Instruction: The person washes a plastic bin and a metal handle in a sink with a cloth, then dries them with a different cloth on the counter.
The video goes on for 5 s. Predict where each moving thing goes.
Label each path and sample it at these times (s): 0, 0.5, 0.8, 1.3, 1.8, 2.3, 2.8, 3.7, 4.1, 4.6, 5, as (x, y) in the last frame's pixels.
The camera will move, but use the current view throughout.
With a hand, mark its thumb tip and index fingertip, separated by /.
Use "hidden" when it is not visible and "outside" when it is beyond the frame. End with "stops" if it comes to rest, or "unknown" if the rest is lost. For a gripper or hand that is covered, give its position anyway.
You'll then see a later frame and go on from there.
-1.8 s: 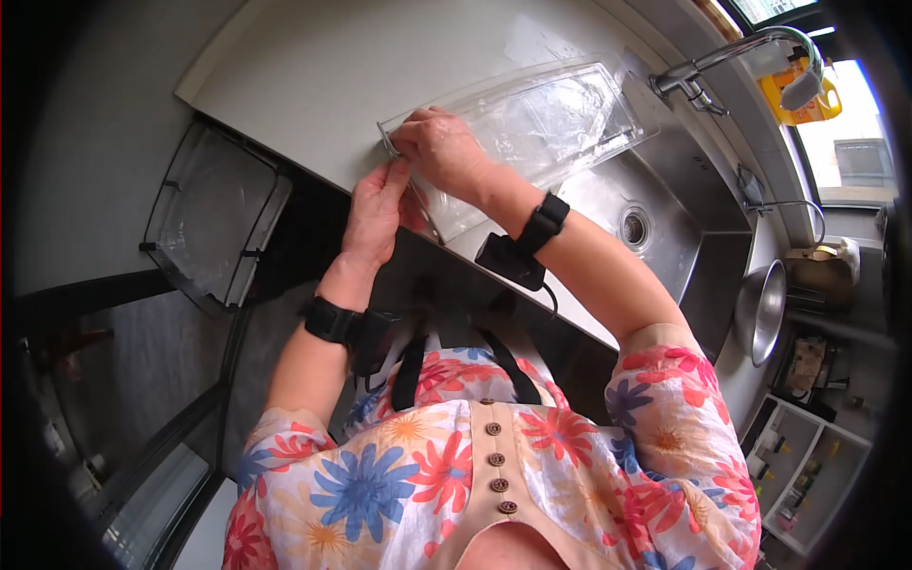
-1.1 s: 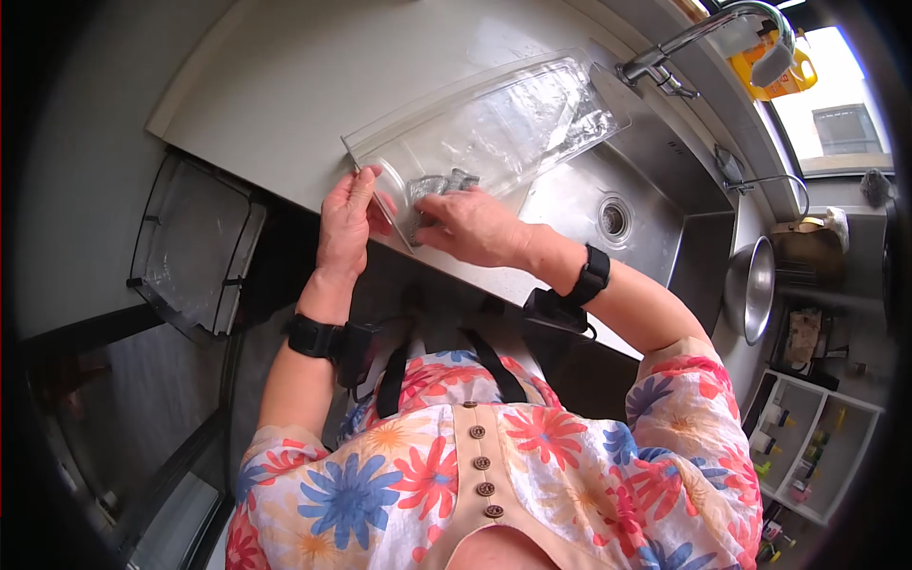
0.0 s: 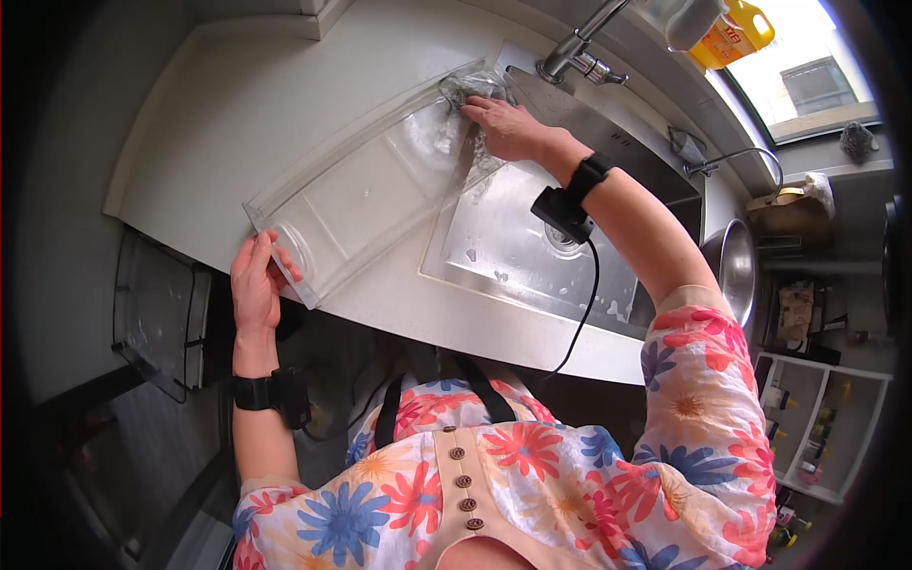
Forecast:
small gray dishcloth: (472, 88) (486, 95) (496, 109) (518, 108) (509, 104) (512, 109) (522, 121) (484, 117) (478, 108) (428, 147) (443, 123)
left hand: (261, 231)/(276, 233) (259, 231)/(274, 236) (254, 226)/(268, 230) (248, 222)/(266, 227) (249, 220)/(268, 223) (250, 218)/(268, 221) (248, 219)/(267, 222) (246, 214)/(263, 217) (248, 214)/(265, 217) (256, 208)/(265, 232) (259, 207)/(267, 226)
right hand: (494, 132)/(466, 107) (503, 125)/(499, 121) (513, 114)/(511, 105) (522, 109)/(533, 109) (509, 85)/(517, 84) (510, 88)/(517, 86) (521, 105)/(529, 105) (486, 150)/(484, 103) (466, 151)/(464, 111) (440, 201)/(424, 166) (427, 176)/(429, 135)

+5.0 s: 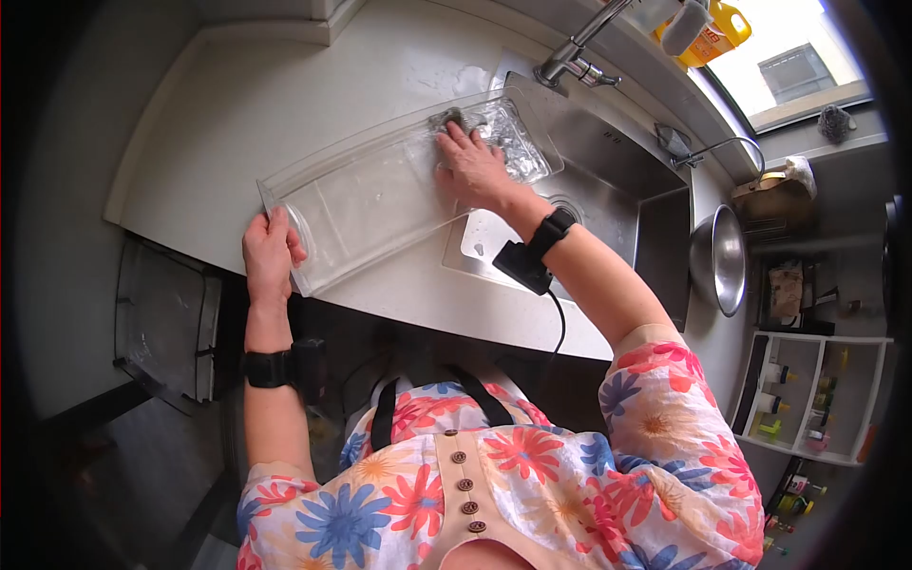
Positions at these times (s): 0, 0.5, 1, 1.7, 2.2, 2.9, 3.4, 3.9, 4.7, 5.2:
clear plastic bin with metal handle: (405, 185) (406, 185) (403, 191) (421, 182) (423, 187) (418, 196) (422, 190) (446, 195) (747, 211) (780, 225)
small gray dishcloth: (455, 124) (467, 137) (518, 158) (514, 146) (571, 169) (478, 136) (575, 186) (522, 200) (593, 225) (619, 264)
left hand: (279, 205)/(288, 225) (284, 203)/(293, 221) (284, 202)/(290, 219) (279, 201)/(288, 221) (285, 197)/(290, 216) (290, 195)/(295, 217) (289, 198)/(295, 215) (325, 169)/(329, 192) (731, 234)/(746, 219) (772, 271)/(787, 255)
right hand: (442, 175)/(441, 136) (469, 183)/(465, 152) (534, 165)/(535, 163) (532, 124)/(520, 134) (587, 144)/(574, 149) (466, 186)/(457, 149) (590, 170)/(588, 168) (559, 188)/(545, 192) (646, 214)/(637, 215) (658, 254)/(653, 253)

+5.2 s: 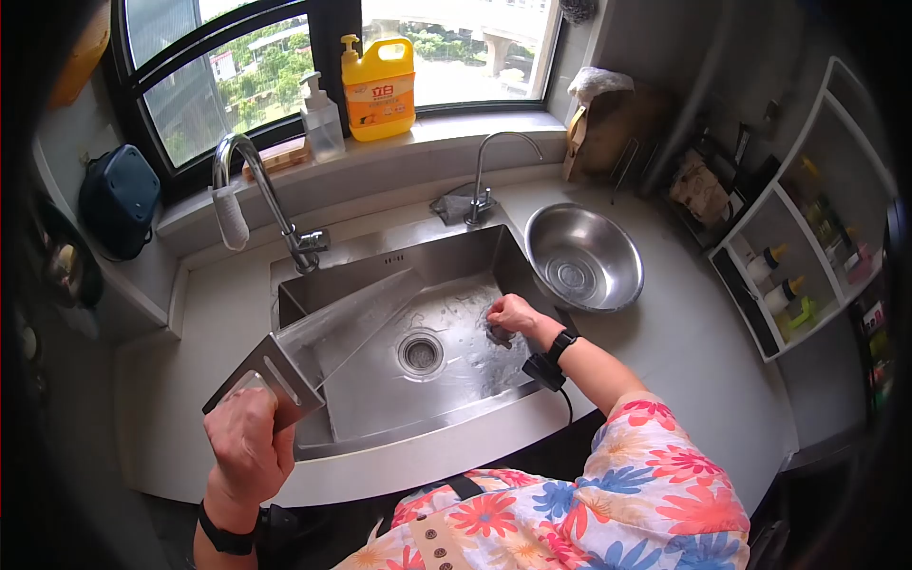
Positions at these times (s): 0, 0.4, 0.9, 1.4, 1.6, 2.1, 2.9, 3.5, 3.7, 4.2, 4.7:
clear plastic bin with metal handle: (335, 331) (352, 323) (339, 331) (364, 318) (407, 293) (455, 282) (482, 279) (490, 286) (490, 288) (476, 298) (471, 298)
small gray dishcloth: (499, 332) (509, 346) (509, 349) (521, 345) stops
beige patterned cloth: (698, 187) (698, 187) (698, 187) (698, 187) (698, 187) (699, 183) (700, 186) (708, 191) (711, 188) (718, 197) (749, 190)
left hand: (290, 416)/(276, 401) (284, 414)/(270, 396) (278, 403)/(267, 385) (307, 386)/(295, 374) (355, 363)/(339, 352) (427, 332)/(402, 325) (453, 308)/(432, 303) (458, 309)/(438, 305) (458, 312)/(438, 306) (430, 325)/(415, 320) (418, 321)/(403, 314)
right hand: (489, 319)/(489, 319) (508, 334)/(506, 332) (518, 338)/(514, 324) (679, 225)/(679, 220) (704, 212)/(707, 206) (693, 188)/(694, 183) (709, 201)/(709, 209) (733, 183)/(729, 187) (737, 168)/(731, 170) (742, 179)/(748, 181) (773, 163)/(769, 165)

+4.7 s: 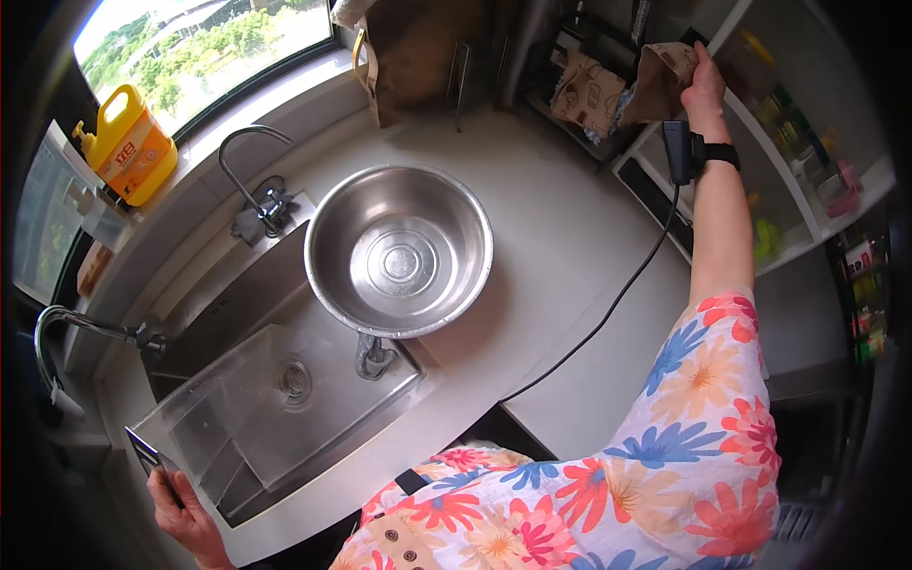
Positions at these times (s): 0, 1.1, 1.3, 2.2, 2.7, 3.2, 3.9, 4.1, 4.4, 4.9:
clear plastic bin with metal handle: (225, 406) (209, 440) (200, 447) (234, 465) (225, 465) (229, 472) (521, 443) (585, 427) (595, 408) (582, 396)
beige patterned cloth: (660, 81) (711, 452) (708, 479) (672, 507) (693, 451) (630, 463) (636, 480) (662, 498) (688, 477) (638, 392)
blue-edged rag: (611, 530) (611, 530) (611, 530) (645, 443) (689, 356) (605, 352) stops
left hand: (174, 477)/(165, 469) (167, 488)/(164, 478) (157, 503)/(152, 494) (177, 538)/(170, 526) (172, 539)/(164, 527) (182, 556)/(171, 545) (380, 524)/(383, 517) (490, 450)/(486, 456) (524, 392)/(515, 405) (521, 360)/(519, 370)
right hand: (697, 41)/(690, 43) (781, 457)/(775, 450) (769, 465)/(768, 461) (685, 458)/(684, 457) (747, 401)/(738, 401) (653, 437)/(651, 426) (656, 448)/(655, 448) (681, 468)/(670, 474) (723, 453)/(713, 449) (616, 383)/(622, 361)

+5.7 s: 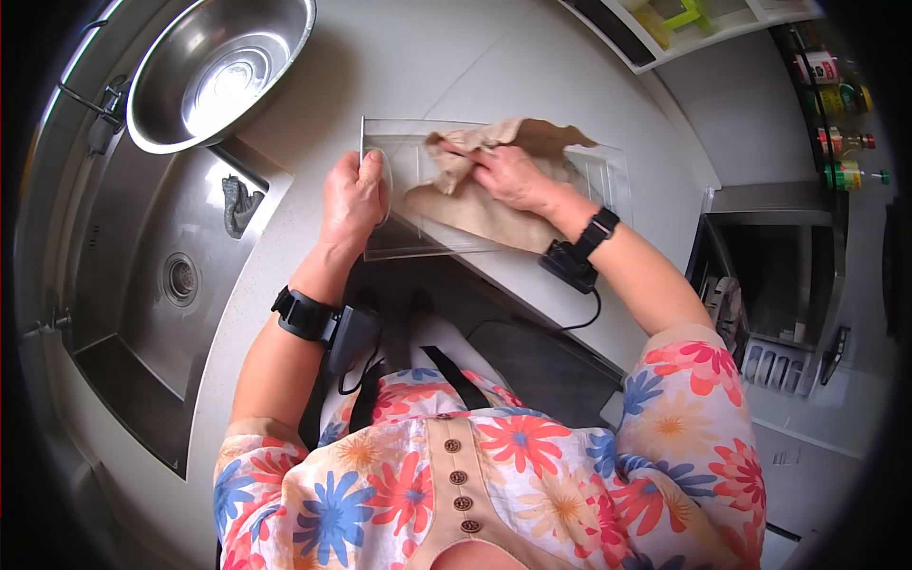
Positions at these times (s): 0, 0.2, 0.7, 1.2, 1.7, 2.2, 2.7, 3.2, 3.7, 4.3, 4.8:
clear plastic bin with metal handle: (492, 190) (495, 186) (504, 188) (504, 187) (537, 197) (546, 213) (530, 188) (517, 196) (527, 199) (518, 218) (536, 213)
beige patterned cloth: (492, 185) (572, 185) (434, 134) (515, 144) (630, 183) (607, 210) (609, 211) (596, 222) (616, 186) (460, 230) (588, 201)
left hand: (376, 149)/(378, 176) (375, 147)/(374, 172) (369, 149)/(371, 174) (378, 161)/(382, 181) (393, 174)/(402, 179) (407, 192)/(412, 197) (366, 199)/(375, 223) (362, 238)/(370, 244) (380, 244)/(388, 245) (378, 247)/(378, 251) (409, 238)/(409, 239)
right hand: (476, 171)/(448, 148) (561, 169)/(541, 152) (376, 133)/(370, 123) (484, 139)/(496, 133) (627, 157)/(628, 150) (619, 186)/(617, 184) (623, 188)/(627, 197) (609, 195)/(594, 195) (586, 197)/(584, 186) (435, 327)/(425, 312) (554, 245)/(538, 216)

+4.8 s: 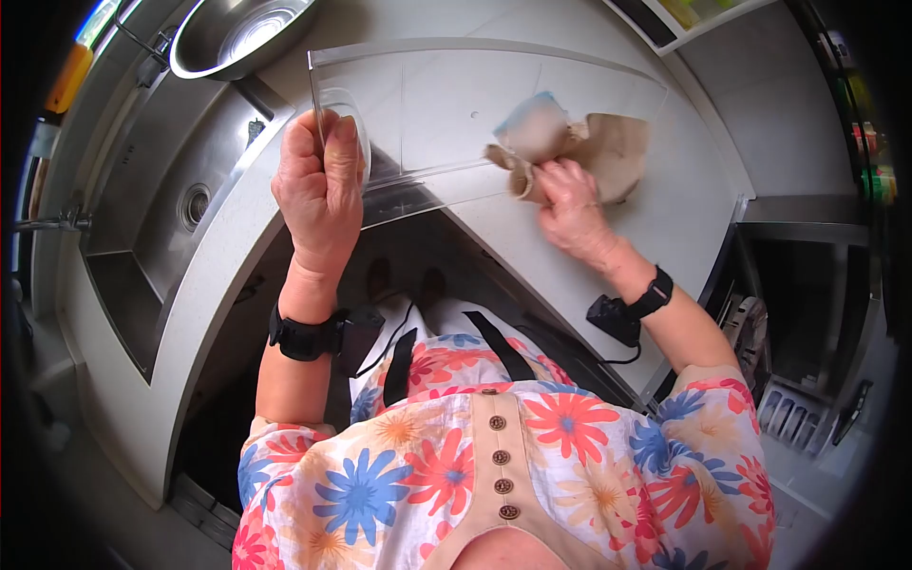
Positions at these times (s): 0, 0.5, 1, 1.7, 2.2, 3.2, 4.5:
clear plastic bin with metal handle: (484, 117) (487, 123) (467, 148) (464, 145) (471, 164) (483, 166) (498, 171)
beige patterned cloth: (587, 157) (542, 248) (375, 255) (410, 218) (600, 164) (619, 197) (651, 230)
left hand: (344, 123)/(349, 129) (364, 139)/(359, 141) (369, 172)/(359, 169) (352, 158)/(347, 171) (274, 176)/(292, 183) (264, 175)/(276, 186) (269, 169)/(280, 187)
right hand: (546, 201)/(530, 167) (572, 239)/(560, 218) (383, 288)/(363, 252) (421, 235)/(404, 208) (695, 203)/(664, 162) (679, 227)/(655, 180) (692, 222)/(667, 197)

